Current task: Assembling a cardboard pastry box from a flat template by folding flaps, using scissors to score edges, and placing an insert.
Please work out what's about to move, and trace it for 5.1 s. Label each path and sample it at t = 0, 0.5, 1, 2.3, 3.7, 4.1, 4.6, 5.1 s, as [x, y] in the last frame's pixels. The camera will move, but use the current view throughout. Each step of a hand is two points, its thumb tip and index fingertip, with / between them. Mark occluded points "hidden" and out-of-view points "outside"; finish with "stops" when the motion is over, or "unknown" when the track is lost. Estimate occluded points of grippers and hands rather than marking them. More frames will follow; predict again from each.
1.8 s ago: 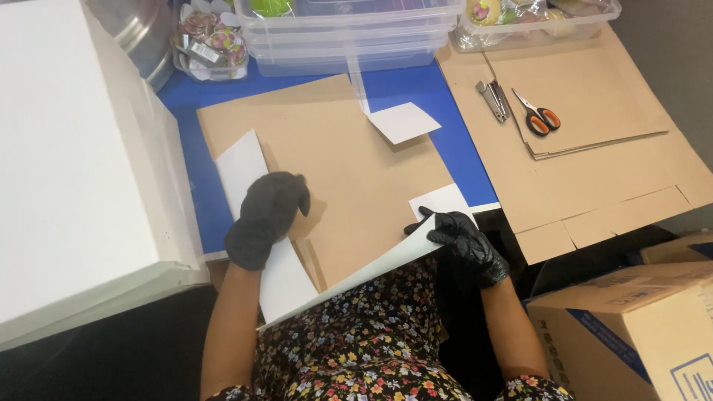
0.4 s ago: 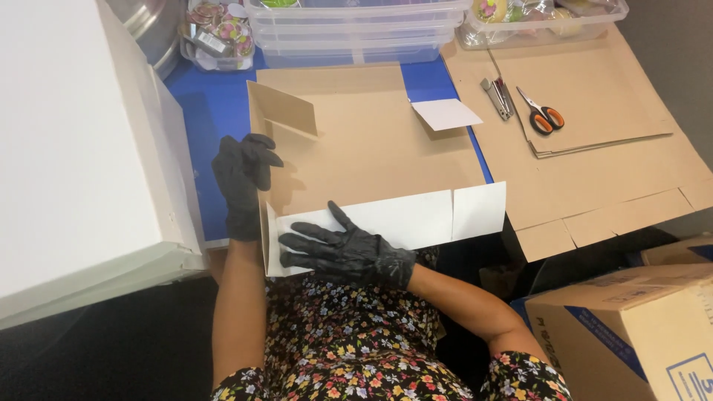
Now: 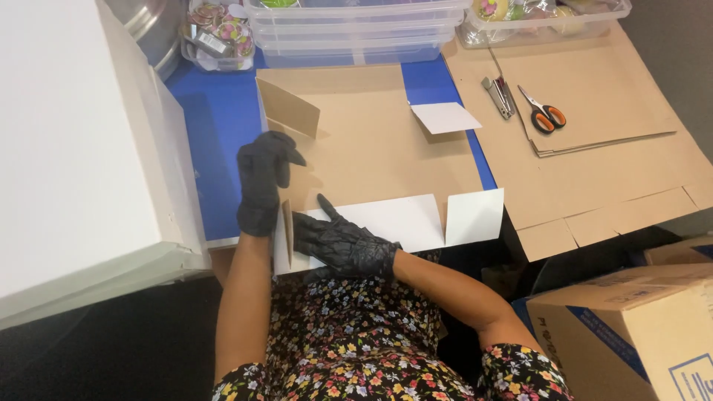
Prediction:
white and brown cardboard box template: [362, 170] [365, 168] [348, 177] [342, 184] [337, 186] [334, 183] stops
left hand: [261, 139]/[288, 151] [226, 124]/[256, 106] [224, 64]/[253, 111] [295, 100]/[280, 126] [391, 129]/[362, 87] [377, 133]/[373, 106] [396, 145]/[392, 121] [420, 158]/[393, 117]
right hand: [308, 275]/[289, 242] [309, 281]/[281, 247] [301, 291]/[271, 259] [450, 211]/[474, 189] [391, 233]/[386, 206] [386, 175]/[373, 142] [407, 155]/[395, 133] [552, 105]/[550, 117]

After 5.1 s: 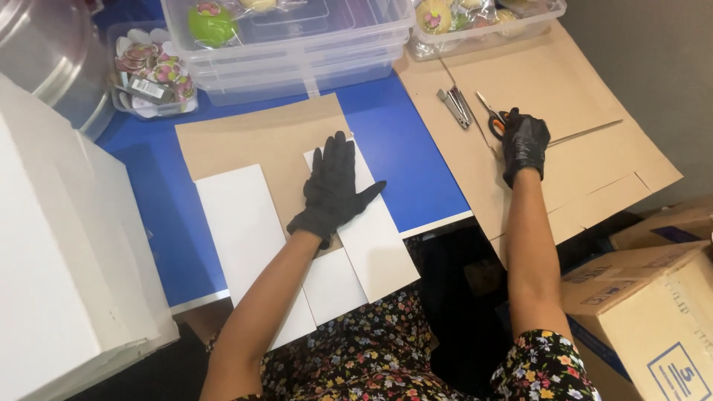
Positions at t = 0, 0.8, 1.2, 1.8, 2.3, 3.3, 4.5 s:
white and brown cardboard box template: [294, 221] [293, 216] [294, 232] [302, 245] [298, 246] [297, 236] [301, 238]
orange and black scissors: [496, 118] [382, 154] [363, 143] [371, 135] [355, 138] [362, 123] [378, 169]
left hand: [384, 184]/[351, 144] [349, 142]/[340, 126] [340, 153]/[332, 138] [347, 163]/[341, 136] [347, 163]/[330, 103] [342, 138]/[294, 82] [315, 100]/[294, 98]
right hand: [506, 109]/[506, 119] [377, 170]/[385, 158] [360, 155]/[369, 147] [368, 141]/[370, 135] [346, 153]/[351, 146] [351, 142]/[357, 128] [377, 183]/[380, 167]

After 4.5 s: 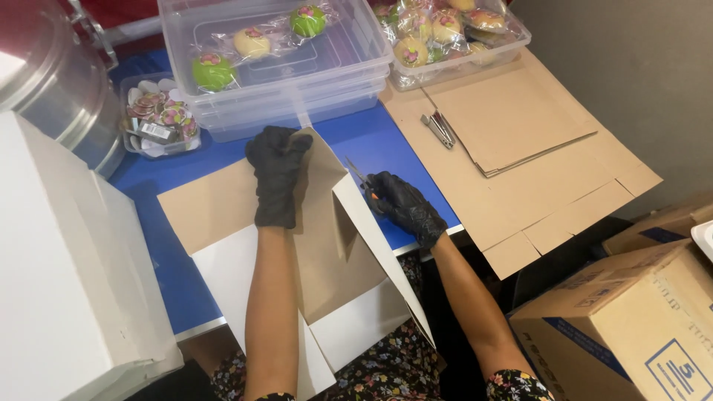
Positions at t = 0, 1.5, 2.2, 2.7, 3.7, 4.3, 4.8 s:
white and brown cardboard box template: [299, 258] [301, 255] [302, 254] [305, 253] [313, 235] [312, 228] [312, 228]
orange and black scissors: [367, 186] [369, 196] [370, 196] [432, 140] [464, 133] stops
left hand: [306, 129]/[287, 128] [300, 134]/[295, 136] [301, 134]/[296, 136] [315, 134]/[299, 134] [325, 127]/[319, 116] [285, 184]/[280, 170] [350, 214]/[317, 166]
right hand: [368, 200]/[370, 186] [369, 208]/[375, 197] [373, 207]/[377, 198] [428, 152]/[440, 147] [328, 152]/[325, 154] [325, 159]/[330, 152] [328, 154]/[312, 136]

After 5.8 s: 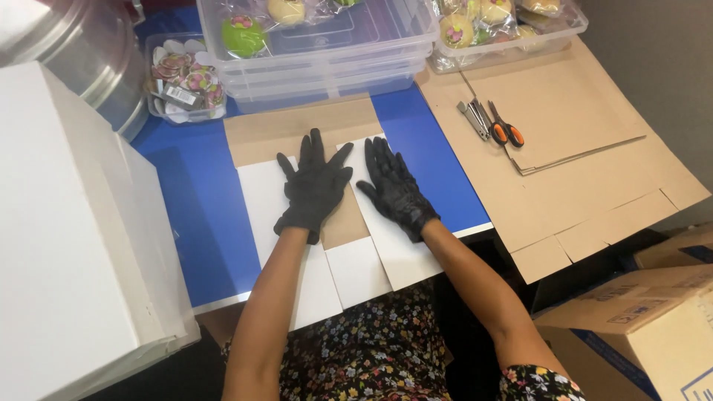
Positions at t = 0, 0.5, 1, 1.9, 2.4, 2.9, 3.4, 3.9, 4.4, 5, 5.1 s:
left hand: [348, 168]/[349, 148] [252, 159]/[224, 131] [266, 152]/[211, 135] [269, 151]/[256, 146] [263, 156]/[255, 149] [256, 155]/[244, 141] [253, 130]/[235, 126] [246, 135]/[237, 140] [248, 145]/[235, 138] [272, 156]/[244, 135] [277, 160]/[237, 133]
right hand: [356, 183]/[363, 145] [350, 130]/[369, 96] [362, 128]/[385, 101] [372, 130]/[377, 120] [389, 130]/[399, 101] [343, 143]/[331, 143] [320, 167]/[308, 157] [350, 131]/[351, 123] [423, 103]/[416, 83] [353, 153]/[385, 89] [352, 154]/[386, 92]

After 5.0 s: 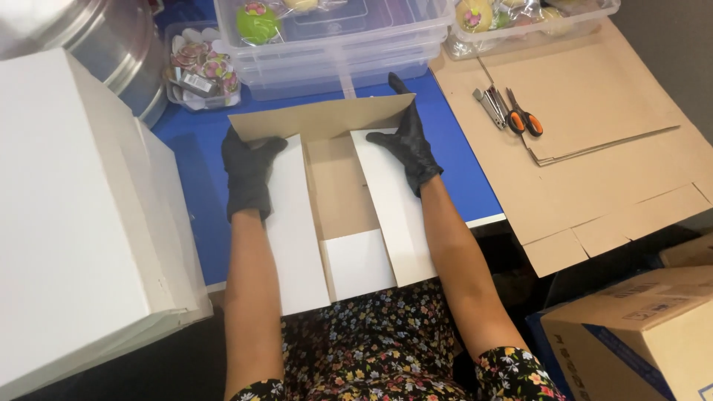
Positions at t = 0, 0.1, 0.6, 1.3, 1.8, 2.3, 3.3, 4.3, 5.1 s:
white and brown cardboard box template: [340, 197] [341, 196] [346, 210] [341, 196] [344, 203] [345, 202] [352, 205] [355, 229] [348, 203]
left hand: [283, 141]/[257, 119] [288, 144]/[250, 118] [283, 155]/[256, 134] [288, 150]/[284, 124] [379, 200]/[372, 158] [383, 203]/[376, 160] [389, 214]/[383, 170] [398, 215]/[396, 204] [365, 175]/[365, 166]
right hand: [362, 139]/[396, 73] [362, 139]/[396, 77] [378, 135]/[386, 129] [363, 147]/[378, 88] [354, 128]/[352, 105] [308, 137]/[301, 98] [302, 125]/[306, 95] [344, 183]/[306, 168] [334, 158]/[323, 143]

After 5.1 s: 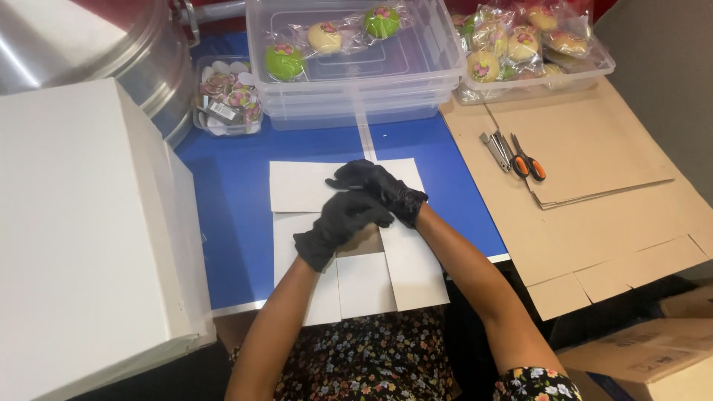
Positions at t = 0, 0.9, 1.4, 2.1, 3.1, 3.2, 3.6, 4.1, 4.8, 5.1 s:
white and brown cardboard box template: [356, 236] [356, 240] [356, 238] [355, 241] [351, 211] [350, 213] [352, 211] [350, 213] [343, 208] [346, 199]
left hand: [374, 210]/[375, 201] [305, 177]/[283, 157] [322, 174]/[309, 153] [330, 189]/[324, 162] [320, 159]/[304, 140] [324, 163]/[308, 143] [342, 187]/[314, 162] [333, 185]/[312, 162] [320, 182]/[309, 159] [322, 173]/[309, 152]
right hand: [346, 193]/[336, 178] [353, 183]/[356, 152] [357, 179]/[370, 142] [347, 198]/[345, 163] [362, 162]/[366, 133] [362, 161]/[366, 131] [363, 166]/[366, 136] [362, 202]/[364, 167] [356, 197]/[366, 161] [356, 178]/[368, 143]

